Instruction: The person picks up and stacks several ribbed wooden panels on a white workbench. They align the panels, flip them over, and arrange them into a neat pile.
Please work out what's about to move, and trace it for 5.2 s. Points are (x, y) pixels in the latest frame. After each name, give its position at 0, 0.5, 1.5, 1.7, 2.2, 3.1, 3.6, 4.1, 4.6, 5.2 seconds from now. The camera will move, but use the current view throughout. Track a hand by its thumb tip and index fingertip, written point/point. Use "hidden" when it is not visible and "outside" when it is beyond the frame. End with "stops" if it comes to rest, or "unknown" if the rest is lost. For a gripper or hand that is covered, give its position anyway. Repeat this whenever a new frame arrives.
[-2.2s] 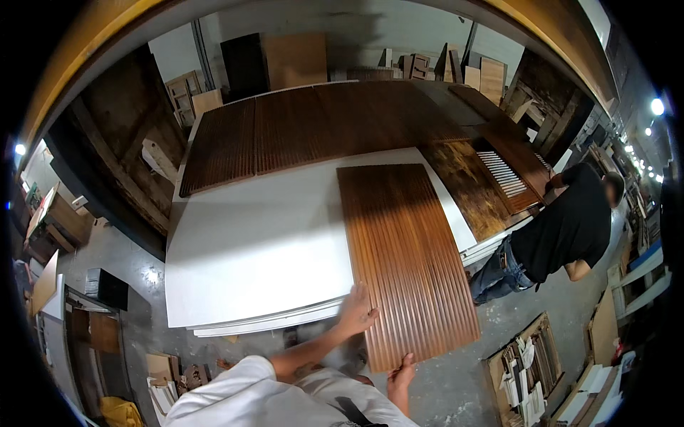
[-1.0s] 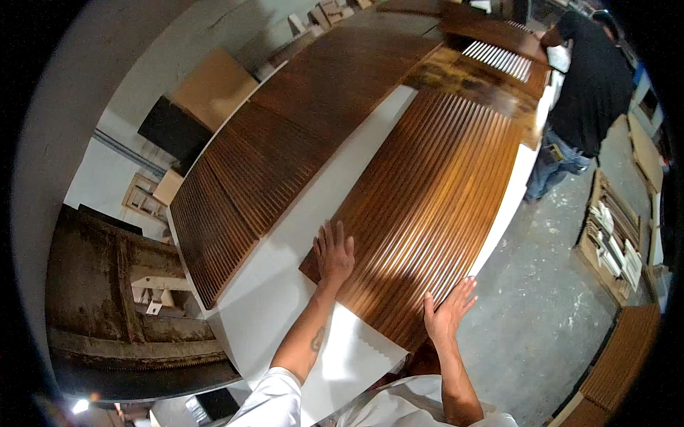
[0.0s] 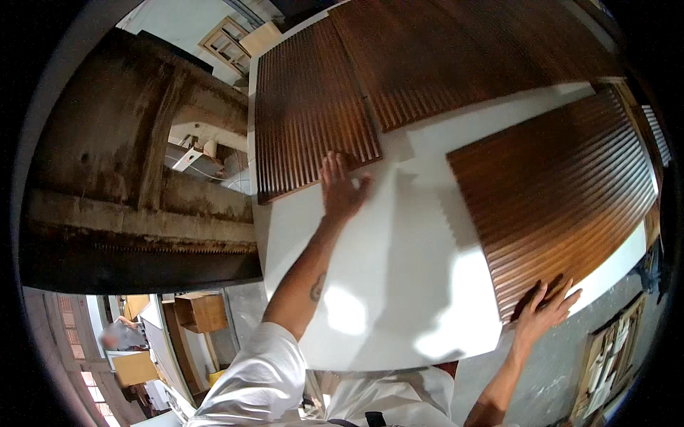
ribbed brown wooden panel: (310, 107) (330, 216) (347, 276) (348, 272) (347, 274) (385, 342) (389, 343) stops
left hand: (369, 175)/(337, 153) (358, 331)/(346, 303) (309, 359)/(313, 360) (312, 359)/(318, 357) (318, 358)/(329, 358) (347, 346)/(335, 323) (357, 375)/(366, 380) (343, 383)/(354, 374) (352, 375)/(358, 375) (356, 372)/(357, 368)
right hand: (548, 285)/(572, 278) (430, 318)/(447, 302) (403, 354)/(430, 342) (355, 365)/(390, 358) (358, 356)/(356, 356) outside outside outside outside outside

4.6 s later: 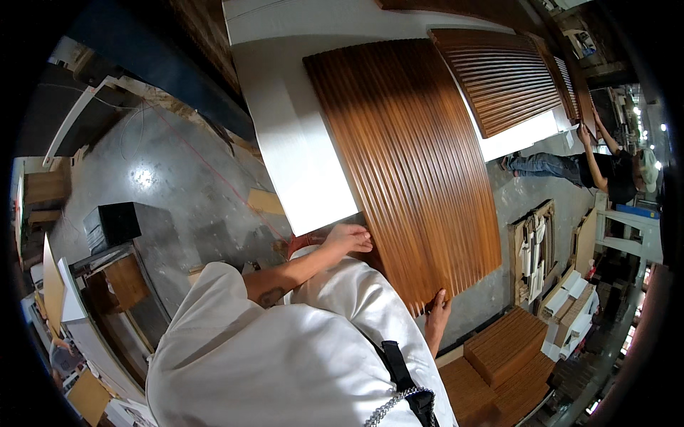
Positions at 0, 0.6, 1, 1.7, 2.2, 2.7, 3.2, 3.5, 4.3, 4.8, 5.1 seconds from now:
ribbed brown wooden panel: (411, 162) (412, 167) (412, 168) (410, 167) (409, 167) (410, 167) (407, 174) (412, 183) (411, 177) (416, 187) (416, 187)
left hand: (367, 234)/(370, 237) (366, 234)/(361, 234) (363, 240)/(363, 250) (374, 255)/(373, 233) (376, 254)/(369, 231) (375, 255)/(368, 234) (363, 216)/(363, 211) (331, 97)/(310, 77) (410, 63)/(399, 60) (369, 72)/(355, 75) (363, 78)/(345, 80)

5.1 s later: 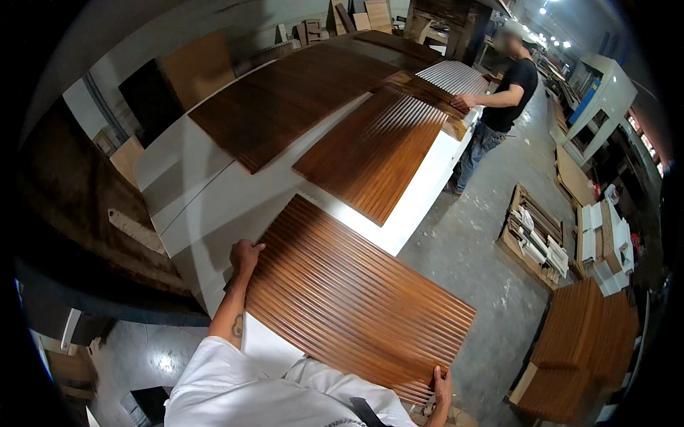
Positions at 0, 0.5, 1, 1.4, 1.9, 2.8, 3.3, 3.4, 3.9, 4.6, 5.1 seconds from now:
ribbed brown wooden panel: (351, 302) (366, 303) (364, 309) (389, 313) (440, 270) (397, 127) (428, 99) (438, 88) (454, 78) (446, 83) (403, 142)
left hand: (263, 245)/(253, 254) (259, 220)/(253, 235) (220, 242)/(229, 231) (220, 273)/(237, 258) (216, 303)/(226, 294) (284, 274)/(270, 268) (321, 250)/(282, 256) (366, 159)/(315, 177) (450, 74)/(453, 61) (448, 73)/(449, 62) (455, 96)/(448, 78)
right hand: (437, 366)/(445, 365) (460, 341)/(451, 341) (508, 346)/(499, 338) (523, 321)/(516, 316) (527, 222)/(520, 223) (440, 87)/(426, 94) (456, 62)/(441, 65) (455, 59)/(442, 66) (457, 55)/(447, 65) (448, 56)/(441, 65) (451, 72)/(453, 64)

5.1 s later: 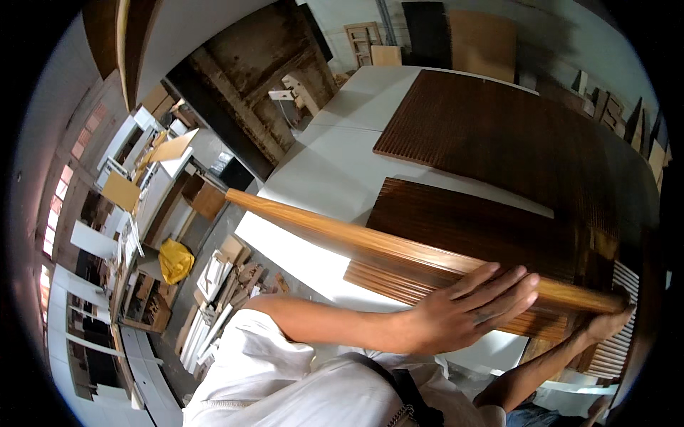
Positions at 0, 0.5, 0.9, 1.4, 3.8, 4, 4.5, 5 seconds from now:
ribbed brown wooden panel: (422, 267) (400, 255) (409, 249) (443, 263) (399, 264) (402, 262) (404, 256) (401, 255)
left hand: (496, 320)/(528, 290) (321, 239)/(320, 208) (300, 221)/(314, 206) (363, 207)/(358, 217) (328, 206)/(361, 216) (326, 202)/(360, 214) (319, 207)/(358, 207) (315, 218)/(329, 203)
right hand: (622, 311)/(634, 308) (634, 304)/(642, 303) (639, 306)/(643, 292) (637, 308)/(644, 299) (638, 304)/(638, 292) (638, 305)/(637, 294) (637, 306)/(635, 296) (641, 297)/(637, 289)

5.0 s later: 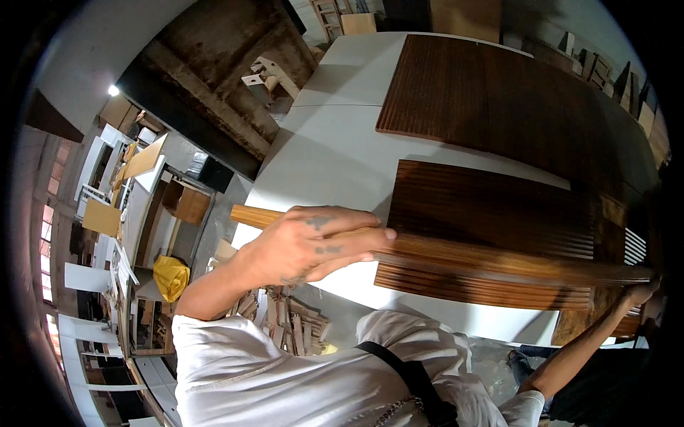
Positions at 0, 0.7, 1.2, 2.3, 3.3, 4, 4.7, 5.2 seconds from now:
ribbed brown wooden panel: (444, 257) (568, 284) (561, 274) (450, 261) (450, 259) (452, 255) stops
left hand: (367, 259)/(390, 240) (345, 245)/(346, 214) (358, 235)/(353, 203) (362, 258)/(380, 242) (374, 253)/(408, 238) (377, 260)/(384, 240) (373, 256)/(383, 231) (374, 256)/(387, 232)
right hand: (653, 268)/(649, 260) (656, 253)/(636, 264) (651, 240)/(633, 247) (655, 285)/(652, 268) (657, 276)/(656, 262) (654, 278)/(655, 266) stops

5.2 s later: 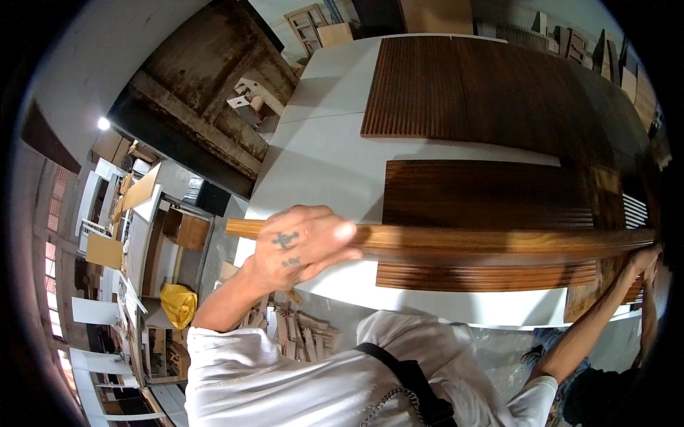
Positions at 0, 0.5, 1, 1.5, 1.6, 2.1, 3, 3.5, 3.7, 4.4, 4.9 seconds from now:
ribbed brown wooden panel: (440, 244) (444, 244) (440, 245) (442, 243) (444, 240) (455, 239) (536, 250) (597, 245) (612, 252) (628, 252) (609, 263)
left hand: (358, 252)/(361, 223) (355, 253)/(355, 221) (354, 261)/(347, 218) (358, 254)/(364, 203) (369, 252)/(395, 202) (378, 252)/(407, 196) (379, 242)/(388, 161) (564, 252)/(604, 225) (605, 248)/(631, 230) (610, 248)/(632, 244) (581, 264)/(621, 257)

